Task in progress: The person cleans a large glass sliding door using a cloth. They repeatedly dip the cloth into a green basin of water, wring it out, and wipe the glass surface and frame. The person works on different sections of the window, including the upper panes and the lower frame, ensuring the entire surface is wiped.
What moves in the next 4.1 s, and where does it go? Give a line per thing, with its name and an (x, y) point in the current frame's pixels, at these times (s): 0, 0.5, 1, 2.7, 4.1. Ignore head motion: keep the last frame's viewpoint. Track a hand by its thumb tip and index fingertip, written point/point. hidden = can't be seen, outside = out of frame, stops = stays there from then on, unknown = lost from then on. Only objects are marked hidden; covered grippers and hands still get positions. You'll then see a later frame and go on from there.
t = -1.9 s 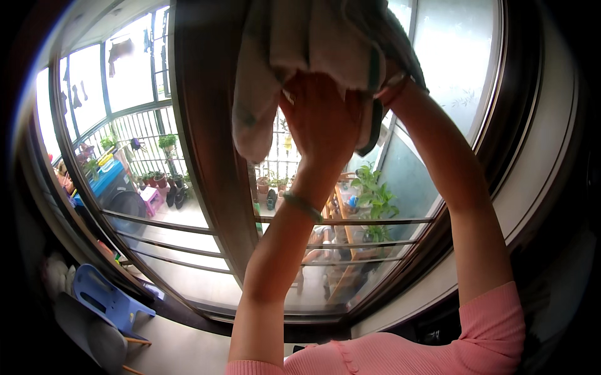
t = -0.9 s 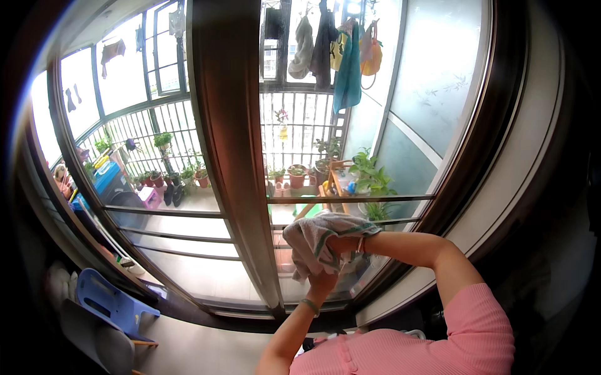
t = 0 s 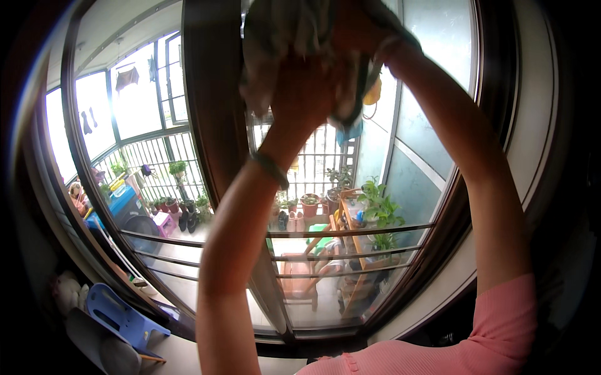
white cloth with green stripes: (300, 37) (296, 41) (299, 173) (305, 144) (307, 270)
left hand: (343, 76)/(327, 64) (339, 49)/(318, 28) (341, 204)/(330, 199) (337, 131)/(309, 113) (320, 285)/(311, 277)
right hand: (318, 33)/(304, 19) (321, 38)/(313, 22) (320, 190)/(308, 174) (316, 76)/(313, 56) (303, 275)/(290, 265)

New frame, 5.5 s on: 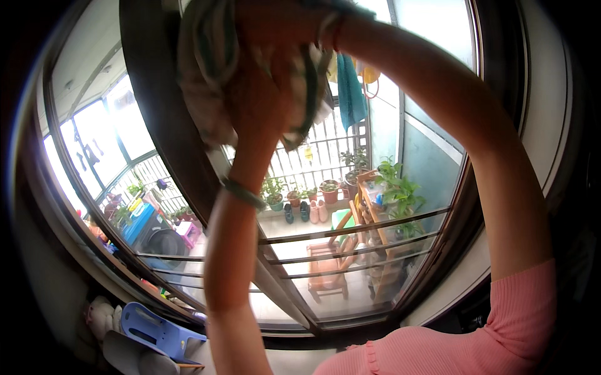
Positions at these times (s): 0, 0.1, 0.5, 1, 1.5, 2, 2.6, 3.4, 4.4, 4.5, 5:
white cloth with green stripes: (235, 61) (255, 37) (276, 30) (336, 202) (356, 207) (371, 20) (403, 117) (415, 235) (450, 143) (463, 103) outside
left hand: (285, 53)/(246, 43) (283, 15)/(251, 8) (281, 12)/(251, 17) (345, 222)/(330, 205) (354, 235)/(343, 211) (363, 52)/(357, 32) (425, 120)/(418, 87) (416, 233)/(424, 219) (427, 173)/(434, 143) (447, 129)/(453, 100) outside
right hand: (244, 38)/(240, 34) outside outside (348, 208)/(341, 194) (381, 217)/(377, 202) (415, 30)/(414, 13) (426, 110)/(431, 88) (407, 238)/(422, 220) (456, 144)/(469, 130) (468, 99)/(479, 87) unknown

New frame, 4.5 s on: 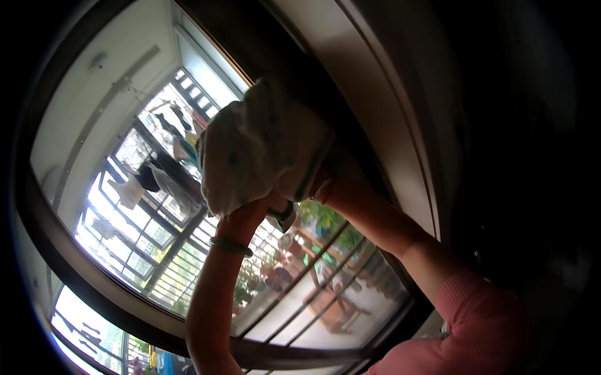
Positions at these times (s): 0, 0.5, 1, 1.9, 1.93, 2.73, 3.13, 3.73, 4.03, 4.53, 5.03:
white cloth with green stripes: (263, 150) (178, 16) (164, 27) (341, 197) (344, 202) (362, 256) (392, 264) (410, 282) (414, 288) (415, 292) (416, 294)
left hand: (276, 177)/(262, 148) (178, 47)/(180, 41) (166, 25)/(165, 14) (347, 214)/(341, 182) (346, 224)/(343, 194) (352, 262)/(363, 250) (371, 263)/(383, 257) (394, 281)/(403, 274) (398, 287)/(408, 279) (401, 295)/(413, 285) unknown
right hand: (252, 154)/(254, 131) (170, 6)/outside outside (341, 201)/(344, 189) (343, 209)/(345, 197) (357, 259)/(361, 248) (380, 264)/(385, 255) (400, 280)/(402, 274) (403, 288)/(409, 284) (402, 299)/(411, 296) (404, 302)/(413, 297)

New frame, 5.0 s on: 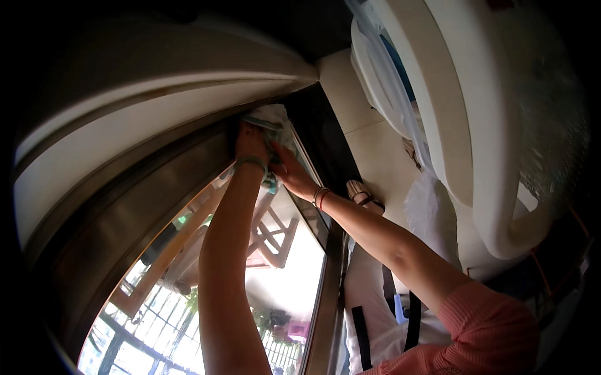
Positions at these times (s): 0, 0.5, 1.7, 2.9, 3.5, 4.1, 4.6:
white cloth with green stripes: (270, 131) (279, 137) (266, 304) (294, 286) (306, 258) (308, 228) (306, 218)
right hand: (271, 165)/(273, 140) (284, 173)/(281, 154) (285, 358)/(272, 344) (305, 352)/(295, 335) (309, 313)/(306, 289) (311, 260)/(313, 247) (312, 252)/(312, 229)

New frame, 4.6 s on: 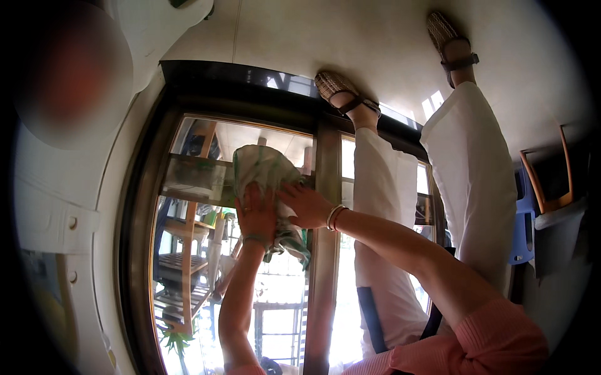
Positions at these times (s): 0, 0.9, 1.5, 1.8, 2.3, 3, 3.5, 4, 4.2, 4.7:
white cloth with green stripes: (268, 183) (200, 150) (289, 137) (285, 158) (256, 304) (220, 311) (251, 222) (242, 344) (228, 355) (258, 278)
left hand: (270, 208)/(267, 188) (200, 159)/(184, 149) (293, 161)/(293, 142) (289, 194)/(291, 173) (274, 330)/(268, 315) (236, 322)/(218, 310) (264, 241)/(254, 221) (262, 359)/(243, 350) (247, 363)/(228, 357) (269, 301)/(265, 289)
right hand: (289, 219)/(281, 190) (277, 237)/(270, 203) (277, 236)/(273, 210) (281, 198)/(284, 188) (284, 343)/(269, 330) (266, 336)/(242, 323) (282, 266)/(270, 243) (293, 371)/(269, 366) (286, 373)/(263, 371) (287, 307)/(274, 302)

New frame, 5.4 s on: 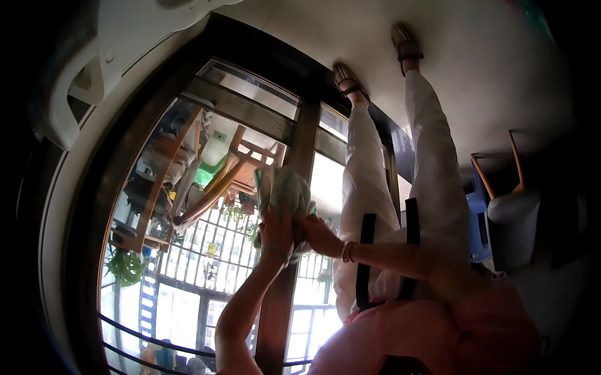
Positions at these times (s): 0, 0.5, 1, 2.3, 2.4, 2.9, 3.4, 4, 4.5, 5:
white cloth with green stripes: (284, 202) (292, 175) (294, 286) hidden hidden hidden outside hidden hidden outside
left hand: (292, 226)/(285, 206) (295, 191)/(292, 176) (291, 284)/(290, 266) unknown
right hand: (306, 234)/(294, 224) (310, 202)/(299, 191) (302, 276)/(287, 271) unknown

